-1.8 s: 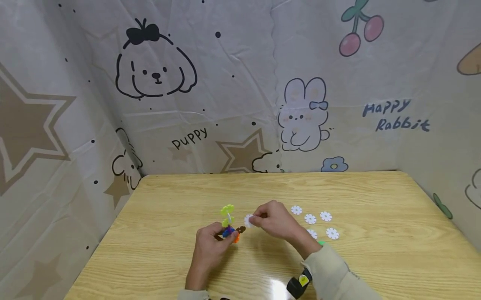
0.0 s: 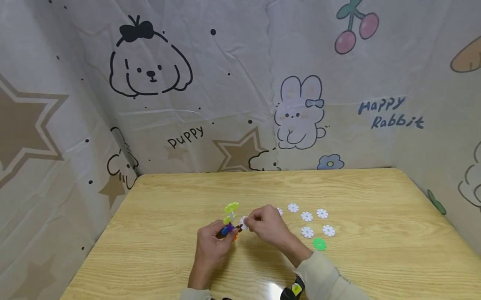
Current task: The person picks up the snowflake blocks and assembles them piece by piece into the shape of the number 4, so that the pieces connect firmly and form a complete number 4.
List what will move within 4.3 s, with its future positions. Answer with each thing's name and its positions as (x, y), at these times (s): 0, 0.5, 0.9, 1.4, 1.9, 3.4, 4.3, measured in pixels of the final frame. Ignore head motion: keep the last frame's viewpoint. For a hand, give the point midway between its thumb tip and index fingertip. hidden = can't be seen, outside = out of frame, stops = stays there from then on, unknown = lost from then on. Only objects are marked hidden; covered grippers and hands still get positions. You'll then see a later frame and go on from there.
right hand: (247, 223) (248, 225) (250, 218) (266, 205) (275, 205) (276, 211) (272, 213)

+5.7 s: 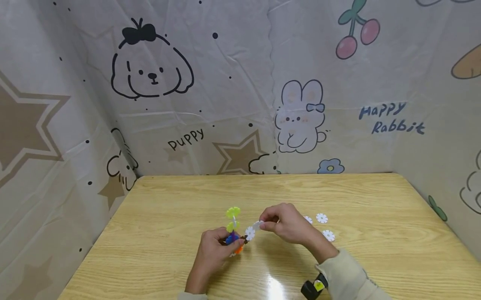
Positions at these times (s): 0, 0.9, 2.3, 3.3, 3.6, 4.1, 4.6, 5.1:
white snowflake block: (250, 233) (251, 236) (253, 236) (250, 243) (250, 243) stops
white snowflake block: (257, 226) (257, 228) (257, 229) (254, 235) stops
right hand: (259, 224) (258, 227) (258, 227) (254, 233) (253, 234) (261, 230) (286, 224) (301, 228)

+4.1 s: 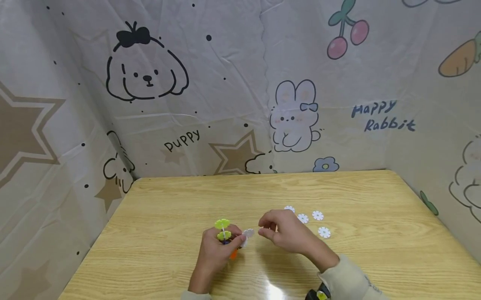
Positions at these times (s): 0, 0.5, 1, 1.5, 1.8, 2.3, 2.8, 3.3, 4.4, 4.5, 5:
white snowflake block: (303, 234) (303, 234) (303, 234) (302, 234) (302, 234) (301, 235) (297, 233) (283, 228) (261, 227) stops
right hand: (258, 228) (282, 222) (296, 225) (300, 232) (299, 233) (300, 231) (297, 232) (282, 227) (262, 226) stops

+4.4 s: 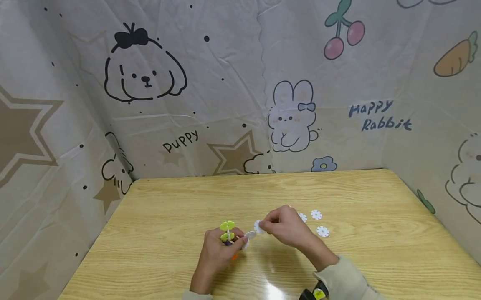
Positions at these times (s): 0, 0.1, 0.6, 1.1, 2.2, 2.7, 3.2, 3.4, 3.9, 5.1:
white snowflake block: (259, 227) (258, 227) (257, 227) (255, 228) (251, 225) stops
right hand: (260, 226) (260, 226) (259, 229) (258, 228) (253, 225) (268, 216) (281, 213) (286, 212) (296, 212) (298, 218)

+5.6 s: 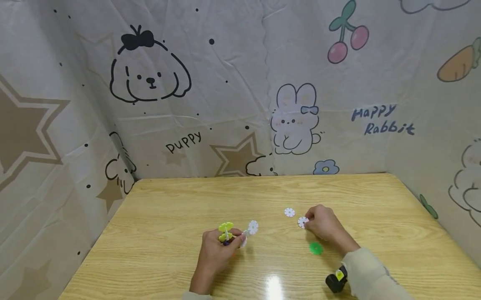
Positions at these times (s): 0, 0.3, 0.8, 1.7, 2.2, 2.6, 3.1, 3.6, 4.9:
white snowflake block: (303, 222) (302, 223) (290, 218) (272, 218) (266, 220) (264, 223) stops
right hand: (303, 221) (302, 224) (289, 218) (271, 219) (267, 220) (265, 221) stops

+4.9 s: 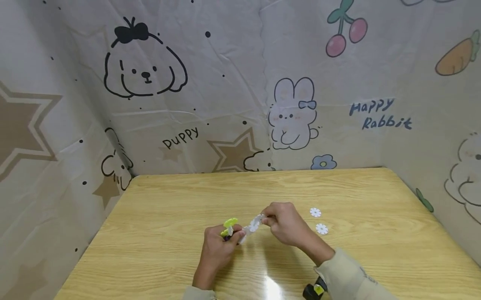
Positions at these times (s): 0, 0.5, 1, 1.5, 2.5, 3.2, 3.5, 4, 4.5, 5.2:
white snowflake block: (247, 229) (248, 227) (244, 224) (244, 221) (242, 220) (244, 221) (245, 221) (247, 222) (249, 222) (252, 221)
white snowflake block: (254, 225) (255, 222) (250, 218) (249, 214) (246, 213) (248, 213) (249, 214) (250, 214) (253, 215) (257, 214)
white snowflake block: (260, 218) (261, 215) (254, 211) (253, 206) (249, 206) (251, 206) (252, 206) (253, 207) (257, 207) (260, 206)
white snowflake block: (322, 228) hidden hidden hidden (322, 229) (321, 227) (322, 228) (320, 230) (314, 225) (301, 223)
right hand: (260, 218) (266, 214) (285, 212) (302, 213) (318, 221) (319, 226) (320, 225) (319, 230) (312, 226) (297, 224)

